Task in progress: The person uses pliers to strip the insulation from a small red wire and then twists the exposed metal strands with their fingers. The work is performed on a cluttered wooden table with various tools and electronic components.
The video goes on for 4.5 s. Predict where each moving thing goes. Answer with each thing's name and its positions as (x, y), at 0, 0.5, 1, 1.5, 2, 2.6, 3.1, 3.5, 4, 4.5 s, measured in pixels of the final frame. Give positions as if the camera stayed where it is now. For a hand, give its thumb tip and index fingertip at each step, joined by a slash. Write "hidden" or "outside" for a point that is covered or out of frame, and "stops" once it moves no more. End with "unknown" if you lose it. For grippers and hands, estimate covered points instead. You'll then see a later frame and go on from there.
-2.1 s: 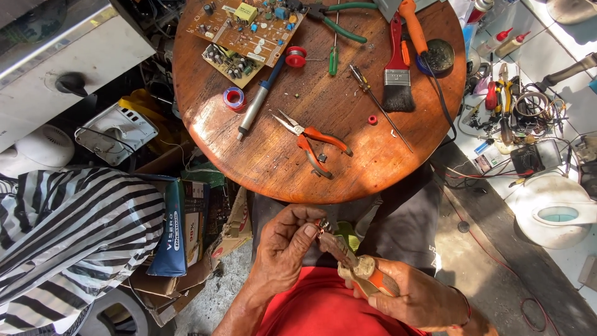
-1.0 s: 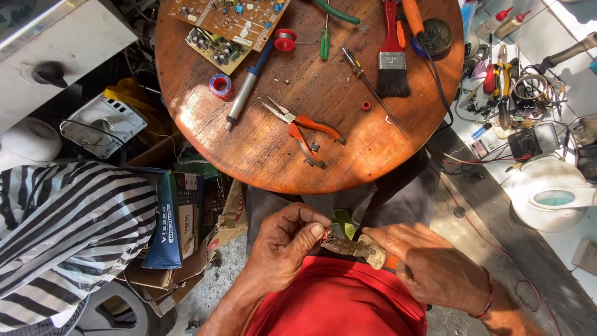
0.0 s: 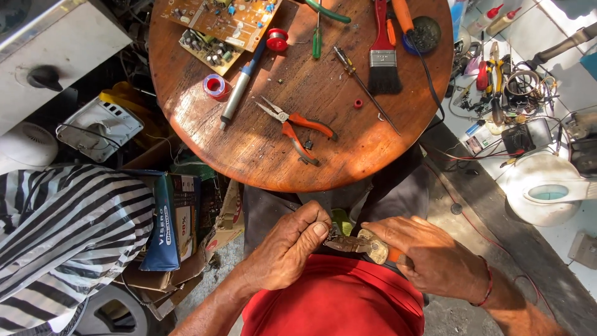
orange and cream handled cutting pliers: (373, 247) (378, 237) (378, 223) (390, 198) (372, 198) (369, 197) (371, 202) (365, 208) (367, 221) (369, 219)
small red copper wire coil: (332, 230) (329, 224) (303, 162) (321, 96) (320, 151) (319, 177) (322, 183) (321, 192) (318, 200) (314, 201)
left hand: (324, 226)/(319, 239) (322, 217)/(320, 237) (295, 163)/(300, 178) (320, 100)/(319, 99) (310, 149)/(317, 153) (312, 179)/(315, 175) (315, 184)/(318, 188) (314, 193)/(312, 204) (311, 206)/(318, 193) (314, 210)/(311, 197)
right hand: (410, 256)/(366, 223) (424, 246)/(379, 211) (375, 240)/(361, 224) (392, 224)/(376, 199) (381, 225)/(385, 174) (390, 228)/(393, 173) (394, 230)/(393, 179) (390, 230)/(384, 186) (380, 242)/(371, 195) (370, 241)/(365, 200)

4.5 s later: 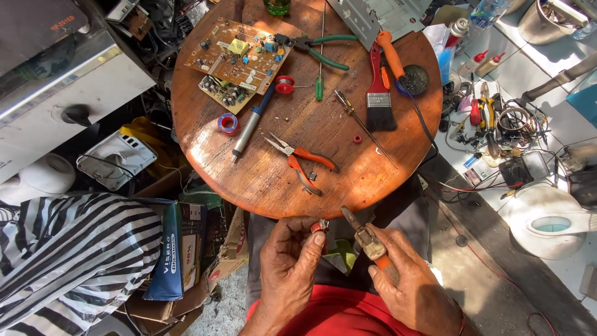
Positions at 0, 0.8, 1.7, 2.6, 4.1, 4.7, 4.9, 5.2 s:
orange and cream handled cutting pliers: (371, 245) (348, 147) (348, 270) (326, 226) (340, 224) (318, 227) (319, 231) (330, 217)
small red copper wire coil: (319, 227) (289, 217) (282, 190) (286, 199) (293, 199) (295, 207) (295, 209) (290, 209)
left hand: (319, 235)/(317, 223) (284, 221)/(289, 212) (284, 200)/(275, 188) (285, 200)/(281, 198) (289, 203)/(287, 202) (292, 212)/(290, 207) stops
right hand: (373, 267)/(367, 227) (348, 168)/(363, 141) (357, 286)/(332, 288) (339, 263)/(351, 216) (337, 259)/(350, 212) (324, 263)/(325, 229) (326, 265)/(327, 234) (339, 255)/(342, 215)

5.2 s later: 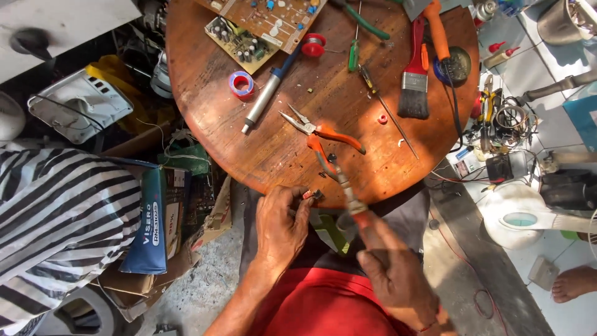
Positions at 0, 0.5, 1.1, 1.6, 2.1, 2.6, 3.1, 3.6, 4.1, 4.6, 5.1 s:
orange and cream handled cutting pliers: (358, 211) (382, 137) (397, 143) (397, 143) (397, 143) (389, 139) (381, 135) (365, 217) (350, 221) (352, 221) (361, 222)
small red copper wire coil: (309, 195) (310, 207) (352, 233) (365, 235) (364, 228) (338, 218) (302, 192) (299, 185) (315, 186) (319, 186) (322, 191)
left hand: (308, 199)/(304, 192) (313, 217)/(308, 209) (349, 240)/(348, 228) (363, 254)/(362, 239) (358, 238)/(355, 232) (337, 225)/(334, 216) (304, 201)/(301, 185) (301, 190)/(301, 176) (313, 191)/(315, 185) (323, 195)/(319, 184) (325, 200)/(319, 192)
right hand: (363, 251)/(367, 207) (378, 171)/(398, 141) (367, 243)/(365, 232) (372, 234)/(371, 241) (385, 226)/(378, 234) (379, 175)/(397, 146) (374, 160)/(395, 130) (370, 244)/(362, 223) (352, 249)/(354, 215) (352, 249)/(357, 216) (361, 251)/(357, 217)

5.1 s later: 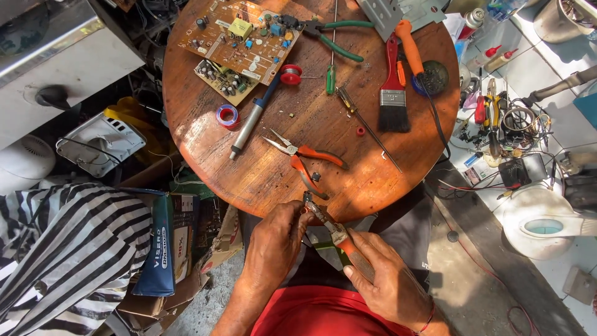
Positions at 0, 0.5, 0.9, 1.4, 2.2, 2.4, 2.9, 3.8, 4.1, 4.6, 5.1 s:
orange and cream handled cutting pliers: (341, 238) (344, 241) (342, 243) (336, 239) (360, 228) (358, 206) (346, 150) (364, 164) stops
small red copper wire coil: (305, 209) (308, 212) (310, 209) (308, 196) (305, 201) (300, 208) (298, 229) (333, 256) (337, 257) stops
left hand: (308, 218)/(303, 210) (310, 220)/(305, 210) (312, 218)/(308, 209) (309, 199)/(311, 195) (296, 200)/(309, 201) (291, 207)/(307, 202) (292, 238)/(300, 219) (332, 262)/(333, 248) (337, 266)/(337, 239) (333, 261)/(333, 247) (332, 258)/(334, 248)
right hand: (347, 267)/(342, 233) (353, 267)/(346, 232) (342, 273)/(336, 240) (339, 278)/(328, 262) (372, 268)/(338, 234) (364, 233)/(336, 202) (346, 180)/(365, 150) (351, 263)/(346, 254) (357, 257)/(348, 261) (353, 260)/(349, 249) (354, 259)/(342, 249)

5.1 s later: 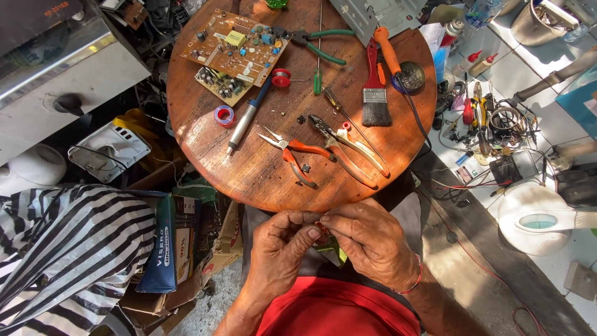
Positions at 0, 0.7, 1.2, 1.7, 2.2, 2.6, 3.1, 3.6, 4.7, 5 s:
small red copper wire coil: (322, 229) (322, 221) (320, 229) (327, 221) (328, 227) (326, 230) (335, 239) (337, 242) (337, 227) (341, 222)
left hand: (317, 230)/(319, 223) (316, 226)/(317, 222) (321, 235)/(321, 228) (321, 228)/(321, 219) (325, 235)/(325, 221) (325, 239)/(326, 228) (332, 248)/(331, 233) (328, 245)/(336, 238) (321, 229)/(319, 216) (322, 225)/(324, 220)
right hand: (335, 229)/(324, 220) (325, 229)/(328, 227) (337, 238)/(337, 234) (340, 231)/(336, 223) (347, 233)/(338, 231) (348, 232)/(347, 228) (343, 240)/(343, 241) (345, 249)/(350, 234) (341, 236)/(343, 227) (348, 230)/(349, 221)

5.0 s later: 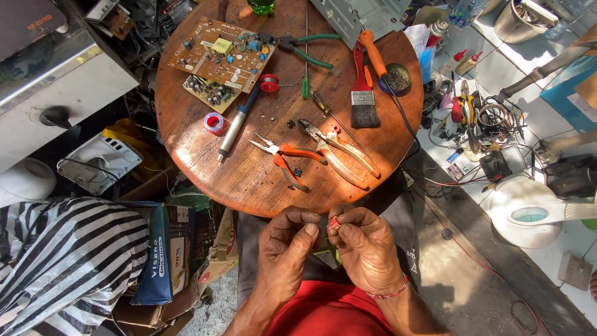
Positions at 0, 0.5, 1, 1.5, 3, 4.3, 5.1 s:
small red copper wire coil: (334, 223) (327, 227) (316, 225) (322, 236) (331, 248) (349, 223) (340, 234)
left hand: (314, 227)/(317, 221) (327, 238)/(323, 225) (315, 232)/(323, 217) (324, 245)/(324, 228) (314, 257)/(316, 257) (340, 238)/(340, 230) (328, 243)/(324, 230)
right hand: (341, 230)/(342, 222) (330, 237)/(334, 228) (329, 239)/(329, 230) (331, 245)/(328, 237) (325, 259)/(331, 244) (349, 231)/(356, 223) (339, 244)/(341, 230)

